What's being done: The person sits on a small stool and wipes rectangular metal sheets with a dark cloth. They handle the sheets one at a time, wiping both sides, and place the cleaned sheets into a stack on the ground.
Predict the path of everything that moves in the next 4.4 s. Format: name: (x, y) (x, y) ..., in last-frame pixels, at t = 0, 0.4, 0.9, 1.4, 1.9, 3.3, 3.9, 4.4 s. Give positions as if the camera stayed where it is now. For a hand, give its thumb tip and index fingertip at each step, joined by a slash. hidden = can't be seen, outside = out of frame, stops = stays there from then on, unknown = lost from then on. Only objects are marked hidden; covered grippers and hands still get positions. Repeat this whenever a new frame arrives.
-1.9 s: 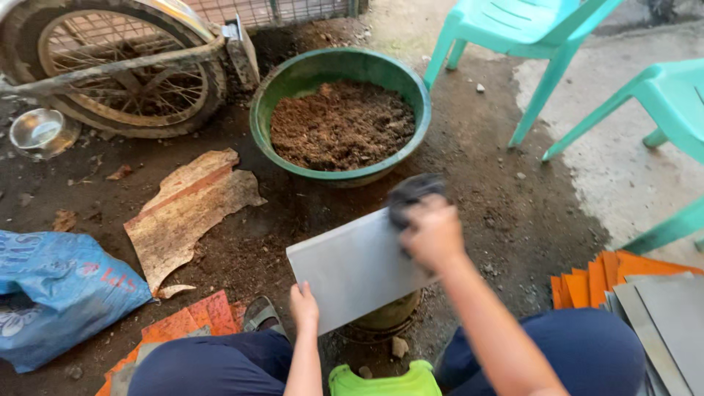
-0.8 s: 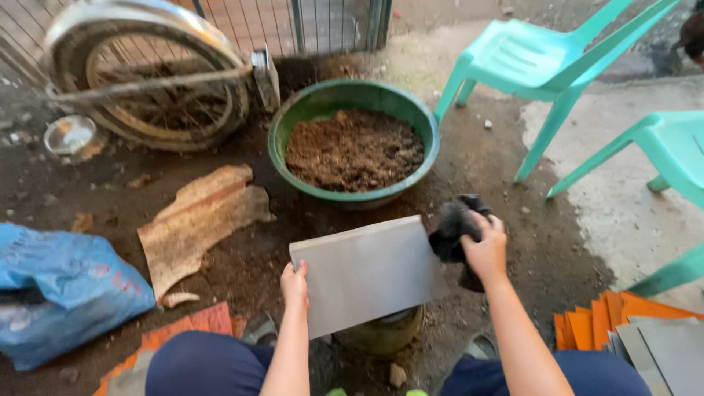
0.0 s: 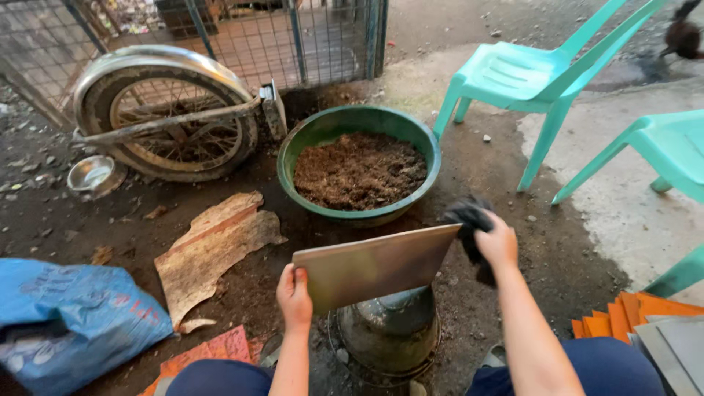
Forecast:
dark cloth: (471, 229) (453, 260) (491, 181) (475, 193) (473, 200) (424, 234) (417, 282) (516, 254)
rectangular grey metal sheet: (374, 267) (371, 270) (390, 215) (390, 243) (392, 239) (353, 258) (341, 265) (377, 251)
left hand: (302, 245)/(310, 242) (298, 250)/(307, 246) (304, 244)/(309, 235) (326, 244)/(317, 230) (396, 196)/(385, 201) (299, 248)/(298, 251) (271, 257)/(279, 262) (308, 257)/(309, 256)
right hand: (480, 228)/(478, 201) (442, 251)/(442, 234) (482, 184)/(491, 153) (439, 202)/(433, 185) (478, 186)/(482, 160) (437, 232)/(431, 213) (421, 250)/(424, 236) (541, 225)/(548, 213)

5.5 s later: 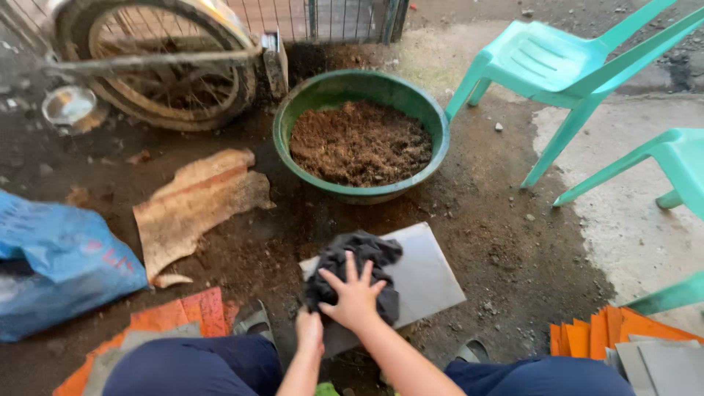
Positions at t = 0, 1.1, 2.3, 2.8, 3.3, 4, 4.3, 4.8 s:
dark cloth: (354, 271) (324, 269) (483, 277) (466, 242) (352, 267) (478, 259) (395, 254) (470, 268)
rectangular grey metal sheet: (387, 284) (371, 280) (391, 269) (394, 275) (382, 287) (375, 288) stops
left hand: (320, 280)/(322, 273) (309, 268)/(317, 271) (360, 228)/(350, 215) (354, 267)/(320, 232) (313, 272)/(305, 279) (299, 271)/(299, 278) (311, 269)/(310, 283) (313, 269)/(311, 286)
right hand: (326, 307)/(326, 266) (324, 299)/(316, 272) (488, 251)/(520, 238) (471, 234)/(494, 215) (333, 301)/(326, 276) (474, 236)/(481, 217) (363, 269)/(353, 256) (444, 278)/(451, 260)

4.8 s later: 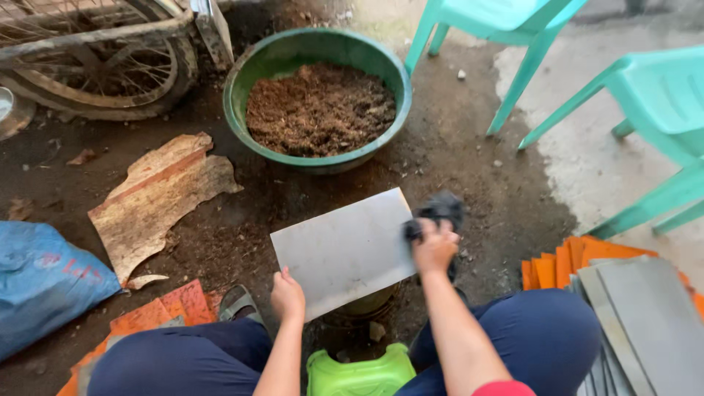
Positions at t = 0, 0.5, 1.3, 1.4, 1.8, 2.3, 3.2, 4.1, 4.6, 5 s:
dark cloth: (440, 218) (405, 183) (454, 216) (454, 216) (380, 154) (448, 169) (437, 240) (451, 226) (401, 164) (415, 162)
rectangular grey metal sheet: (348, 252) (342, 256) (343, 247) (343, 248) (335, 227) (332, 229) (341, 227) (364, 224) (337, 227) (337, 224)
left hand: (282, 243)/(283, 261) (264, 245)/(268, 254) (282, 217)/(268, 219) (277, 215)/(278, 214) (283, 206)/(278, 194) (255, 215)/(255, 206) (260, 227)/(230, 204) (274, 233)/(290, 211) (295, 218)/(299, 213) (291, 212)/(299, 207)
right hand: (416, 232)/(421, 213) (395, 203)/(395, 178) (450, 198)/(456, 178) (453, 184)/(464, 160) (374, 188)/(358, 155) (431, 161)/(423, 145) (434, 217)/(427, 206) (458, 195)/(461, 178) (392, 187)/(390, 170) (412, 180)/(397, 161)

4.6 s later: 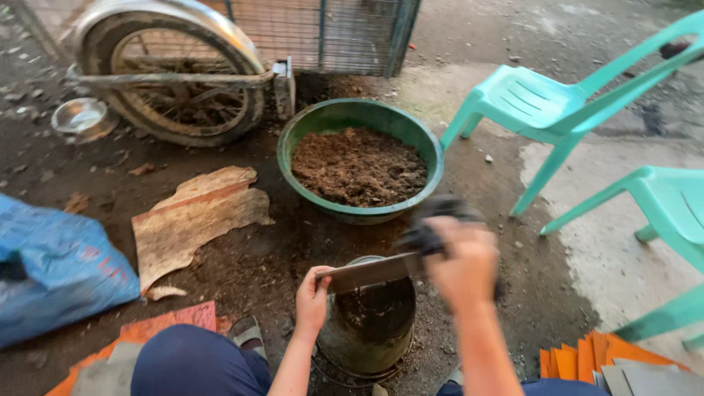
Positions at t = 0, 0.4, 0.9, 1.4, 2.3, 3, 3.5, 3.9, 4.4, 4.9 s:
dark cloth: (442, 225) (449, 227) (441, 267) (415, 278) (375, 295) (363, 284) (363, 277) stops
rectangular grey metal sheet: (372, 273) (376, 268) (294, 232) (377, 237) outside hidden hidden hidden hidden hidden
rectangular grey metal sheet: (98, 381) (98, 381) (98, 381) (98, 381) (98, 381) (98, 381) outside outside outside outside
left hand: (336, 256)/(340, 253) (335, 250)/(342, 246) (215, 274)/(220, 274) (295, 273)/(313, 263) (339, 232)/(346, 233) (53, 386)/(32, 381) outside outside outside outside
right hand: (430, 244)/(431, 228) (444, 244)/(433, 224) (444, 246)/(461, 219) (391, 303)/(391, 283) outside (356, 308)/(357, 262) (350, 303)/(361, 256) (351, 302)/(363, 256) (350, 303)/(361, 258) (346, 301)/(357, 254)

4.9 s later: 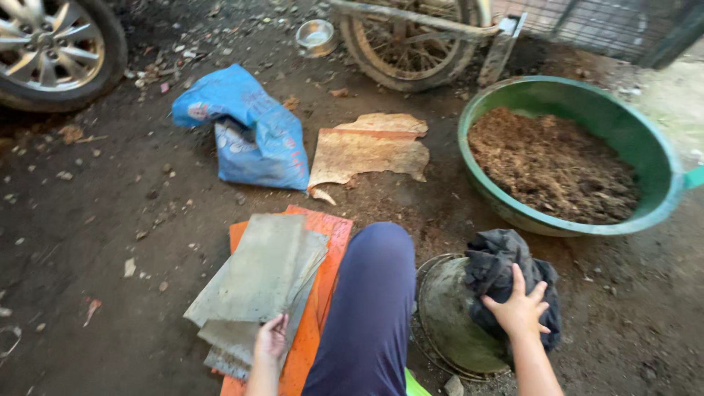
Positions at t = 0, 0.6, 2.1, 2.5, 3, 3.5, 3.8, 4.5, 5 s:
dark cloth: (508, 282) (530, 279) (513, 272) outside (498, 286) (585, 278) (658, 335) (681, 348) (693, 334)
rectangular grey metal sheet: (262, 268) (293, 149) (517, 290) (518, 296) (521, 298) (508, 296) (518, 296) (546, 306) (520, 322)
left hand: (283, 296)/(280, 291) (275, 239)/(284, 203) (458, 253)/(449, 250) (453, 255)/(444, 252) (454, 242)/(446, 249) (455, 247)/(446, 254) (457, 257)/(448, 266) (532, 244)/(504, 220) (478, 271)/(434, 256)
right hand: (480, 297)/(517, 259) (544, 300)/(568, 274) (508, 289)/(525, 270) outside (465, 282)/(456, 257) (567, 262)/(561, 249) (661, 323)/(663, 298) outside outside

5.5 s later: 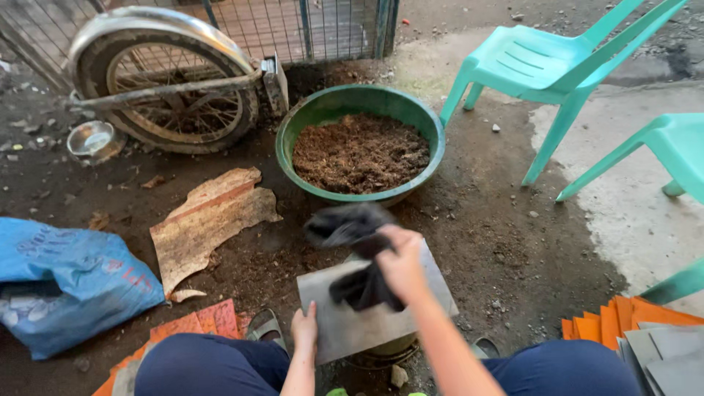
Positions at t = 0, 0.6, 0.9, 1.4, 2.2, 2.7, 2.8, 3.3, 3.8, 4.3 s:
dark cloth: (359, 251) (423, 234) (495, 253) (388, 269) (477, 214) (352, 185) (401, 198) (441, 253) (506, 203) (489, 163)
rectangular grey metal sheet: (374, 301) (365, 301) (374, 290) (370, 284) (366, 256) (363, 238) (362, 239) (371, 241) (391, 206) (420, 223)
left hand: (317, 276)/(315, 287) (318, 278)/(307, 294) (313, 276)/(310, 297) (317, 272)/(314, 290) (308, 221)/(300, 217) (324, 212)/(323, 205) (319, 211)/(319, 206) (314, 212)/(312, 209) (305, 218)/(308, 203) (359, 198)/(347, 155)
right hand: (379, 255)/(381, 234) (415, 244)/(411, 229) (477, 240)/(480, 225) (365, 298)/(354, 281) (487, 207)/(486, 182) (371, 211)/(362, 188) (406, 211)/(399, 194) (444, 231)/(440, 210) (491, 175)/(491, 149) (445, 171)/(441, 161)

